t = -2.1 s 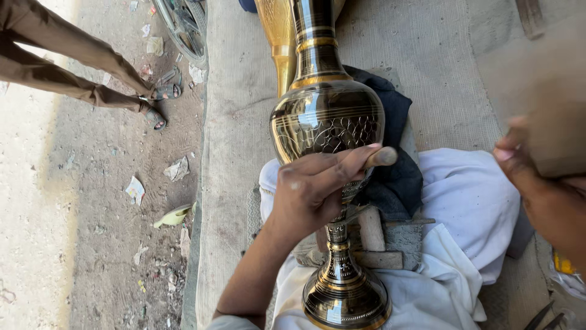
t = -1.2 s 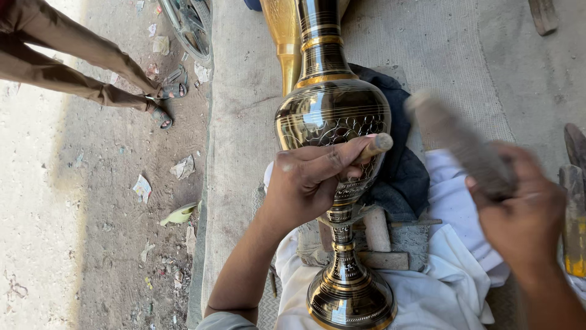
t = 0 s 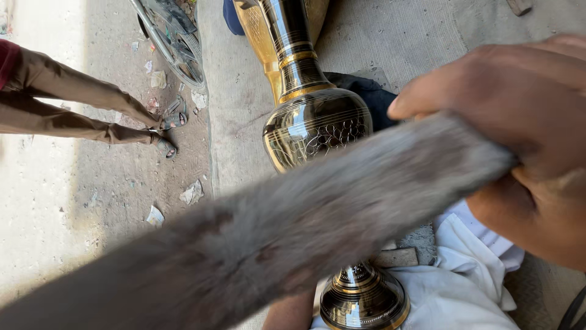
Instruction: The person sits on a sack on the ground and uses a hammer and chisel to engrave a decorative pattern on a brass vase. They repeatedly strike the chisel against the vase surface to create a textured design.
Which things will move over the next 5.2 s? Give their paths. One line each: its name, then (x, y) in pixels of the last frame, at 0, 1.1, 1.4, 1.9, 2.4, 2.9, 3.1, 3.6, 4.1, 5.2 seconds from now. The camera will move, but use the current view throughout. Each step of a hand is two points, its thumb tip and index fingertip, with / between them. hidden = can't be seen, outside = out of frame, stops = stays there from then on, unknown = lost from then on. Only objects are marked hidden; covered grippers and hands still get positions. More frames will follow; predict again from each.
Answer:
black and gold engraved brass vase: (319, 133) (319, 133) (319, 133) (319, 133) (319, 133) (319, 133) (319, 133) (319, 133) (319, 143) (316, 145)
small metal chisel: hidden (274, 177) (326, 136) (319, 164) (378, 145) (389, 174) (336, 175) (235, 175) (257, 118) (231, 113)
flat wooden mallet stick: (275, 234) (481, 206) (468, 148) (463, 121) (458, 144) (491, 202) (452, 170) (437, 181) (399, 121) (401, 127)
left hand: (322, 200)/(307, 193) (297, 194)/(275, 168) (334, 160)/(322, 125) (330, 163)/(330, 137) (344, 170)/(381, 140) (354, 170)/(387, 171) (329, 155)/(343, 141) (251, 184)/(229, 159) (258, 107)/(253, 95) (249, 115)/(230, 98)
right hand: (440, 157)/(395, 106) (463, 229)/(469, 213) (443, 197)/(471, 162) (470, 127)/(461, 97) (464, 171)/(475, 146) (449, 200)/(460, 194) (447, 200)/(459, 183) (426, 212)/(435, 201) (375, 163)/(394, 144) (377, 156)/(381, 147)

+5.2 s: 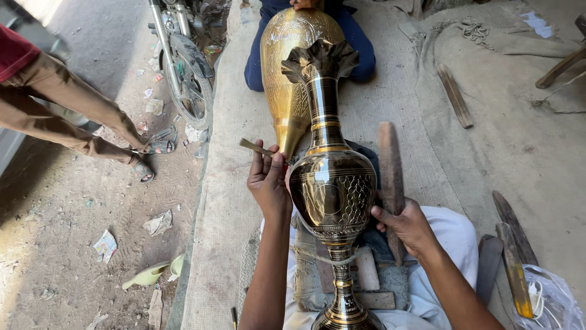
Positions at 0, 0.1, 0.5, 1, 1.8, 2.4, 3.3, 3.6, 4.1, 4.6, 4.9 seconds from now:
small metal chisel: (263, 151) (269, 148) (335, 157) (333, 162) (377, 171) (362, 172) (381, 171) (358, 159) (328, 155) (342, 157) (365, 159)
flat wooden mallet stick: (392, 188) (404, 188) (443, 166) (401, 112) (457, 147) (455, 124) (462, 158) (418, 146) (432, 133) (409, 123) (455, 118)
left hand: (279, 156)/(264, 140) (289, 161)/(270, 140) (345, 176)/(332, 143) (339, 175)/(333, 151) (360, 183)/(381, 162) (351, 186)/(366, 163) (358, 181)/(383, 165) (345, 174)/(361, 151) (336, 169)/(328, 147) (339, 170)/(342, 147) (349, 174)/(367, 150)
right hand: (373, 207)/(373, 202) (384, 203)/(385, 200) (407, 201)/(426, 179) (421, 135)/(414, 117) (432, 189)/(440, 170) (435, 176)/(435, 159) (432, 194)/(443, 174) (453, 173)/(442, 146) (452, 141)/(429, 125) (436, 133)/(430, 116) (445, 167)/(448, 152)

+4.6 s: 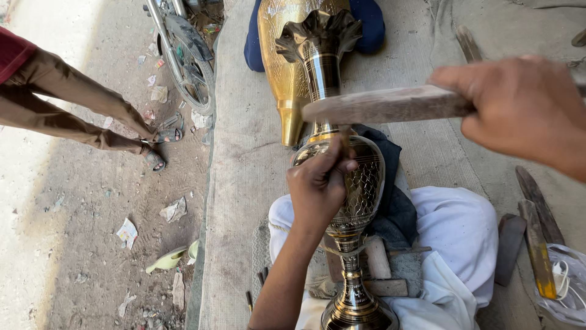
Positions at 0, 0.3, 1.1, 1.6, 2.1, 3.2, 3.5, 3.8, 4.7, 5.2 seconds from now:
small metal chisel: (345, 146) (371, 147) (375, 148) (329, 152) (316, 138) (366, 133) (375, 138) (368, 138) (321, 148) (309, 145)
flat wooden mallet stick: (421, 103) (475, 93) (444, 146) (415, 77) (394, 27) (433, 131) (480, 117) (442, 127) (383, 77) (390, 81)
left hand: (343, 159)/(344, 135) (353, 163)/(372, 138) (358, 163)/(376, 140) (336, 164)/(329, 142) (334, 153)/(318, 133) (357, 153)/(370, 128) (359, 161)/(381, 139) (357, 156)/(373, 130) (328, 162)/(322, 140) (325, 159)/(314, 135)
right hand: (453, 113)/(446, 93) (463, 150)/(466, 133) (456, 167)/(464, 150) (471, 110)/(441, 87) (422, 85)/(411, 53) (456, 169)/(446, 147) (442, 166)/(448, 141) (455, 157)/(460, 131) (441, 79)/(408, 59) (453, 86)/(421, 75)

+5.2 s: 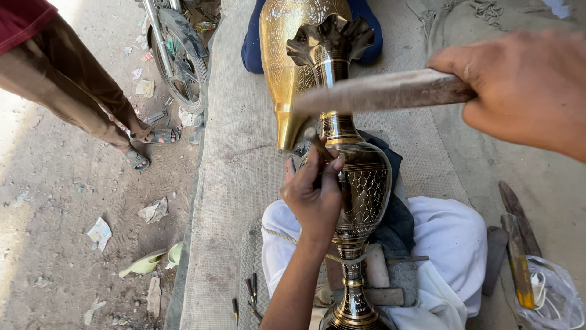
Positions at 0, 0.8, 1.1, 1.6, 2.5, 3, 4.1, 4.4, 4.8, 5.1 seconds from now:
small metal chisel: (321, 148) (339, 138) (362, 136) (365, 139) (319, 157) (313, 146) (362, 140) (347, 137) (316, 149) (308, 158)
flat wooden mallet stick: (407, 90) (404, 50) (448, 137) (427, 112) (389, 92) (373, 70) (431, 112) (433, 67) (368, 57) (349, 76)
left hand: (336, 164)/(327, 139) (346, 157)/(341, 135) (356, 157)/(365, 131) (351, 156)/(364, 131) (331, 169)/(320, 151) (330, 159)/(316, 140) (351, 161)/(367, 138) (340, 157)/(349, 131) (329, 165)/(318, 141) (325, 169)/(311, 150)
right hand: (471, 99)/(439, 86) (437, 99)/(425, 86) (473, 143)/(451, 122) (466, 139)/(459, 112) (457, 92)/(428, 75) (427, 84)/(403, 66) (460, 136)/(456, 106) (447, 119)/(446, 99) (430, 79)/(399, 60) (407, 73)/(380, 58)

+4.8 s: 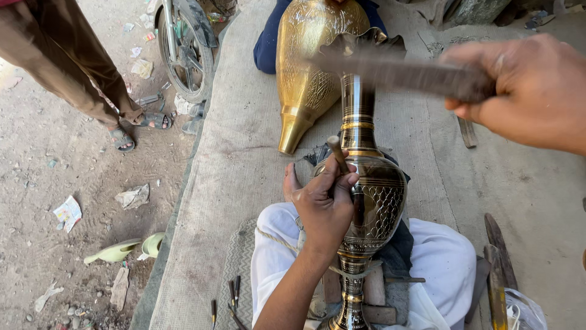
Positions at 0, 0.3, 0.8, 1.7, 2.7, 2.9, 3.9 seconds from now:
small metal chisel: (340, 158) (331, 166) (284, 165) (290, 157) (360, 184) (357, 181) (388, 187)
flat wooden mallet stick: (407, 75) (391, 91) (417, 122) (410, 208) (448, 173) (438, 181) (464, 153)
left hand: (351, 175)/(344, 150) (346, 179)/(336, 158) (303, 170)/(292, 155) (293, 153)/(292, 144) (368, 196)/(356, 167) (367, 194)/(354, 167) (372, 202)/(391, 176)
right hand: (467, 107)/(437, 84) (452, 97)/(426, 78) (478, 155)/(469, 134) (387, 232)/(387, 224) (436, 218)/(455, 197) (456, 195)/(450, 167) (504, 182)/(492, 157)

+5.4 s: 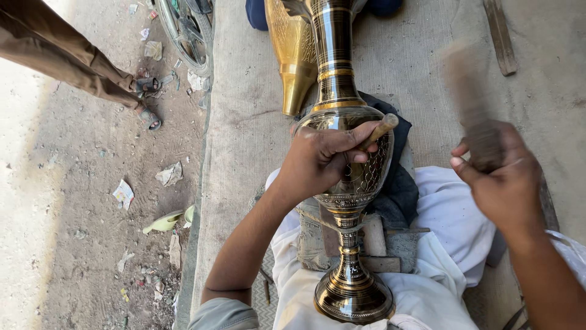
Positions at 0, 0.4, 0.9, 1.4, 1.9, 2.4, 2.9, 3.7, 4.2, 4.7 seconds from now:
small metal chisel: (376, 135) (373, 143) (342, 144) (315, 163) (319, 131) (318, 136) (342, 135) (383, 137) (384, 129) (391, 136)
flat wooden mallet stick: (473, 110) (470, 117) (455, 54) (379, 109) (423, 82) (339, 49) (417, 85) (552, 84) (426, 141) (475, 126)
left hand: (351, 153)/(377, 125) (344, 157)/(373, 135) (342, 156)/(347, 131) (331, 165)/(305, 144) (337, 142)/(319, 117) (334, 143)/(314, 122) (344, 139)/(346, 115) (357, 153)/(385, 130) (367, 145)/(389, 118) (365, 149)/(393, 132)
right hand: (454, 161)/(472, 132) (482, 150)/(489, 118) (469, 121)/(455, 94) (458, 107)/(399, 69) (478, 80)/(452, 63) (433, 71)/(399, 37) (479, 96)/(454, 68) (469, 146)/(473, 125) (445, 166)/(445, 150) (457, 155)/(470, 139)

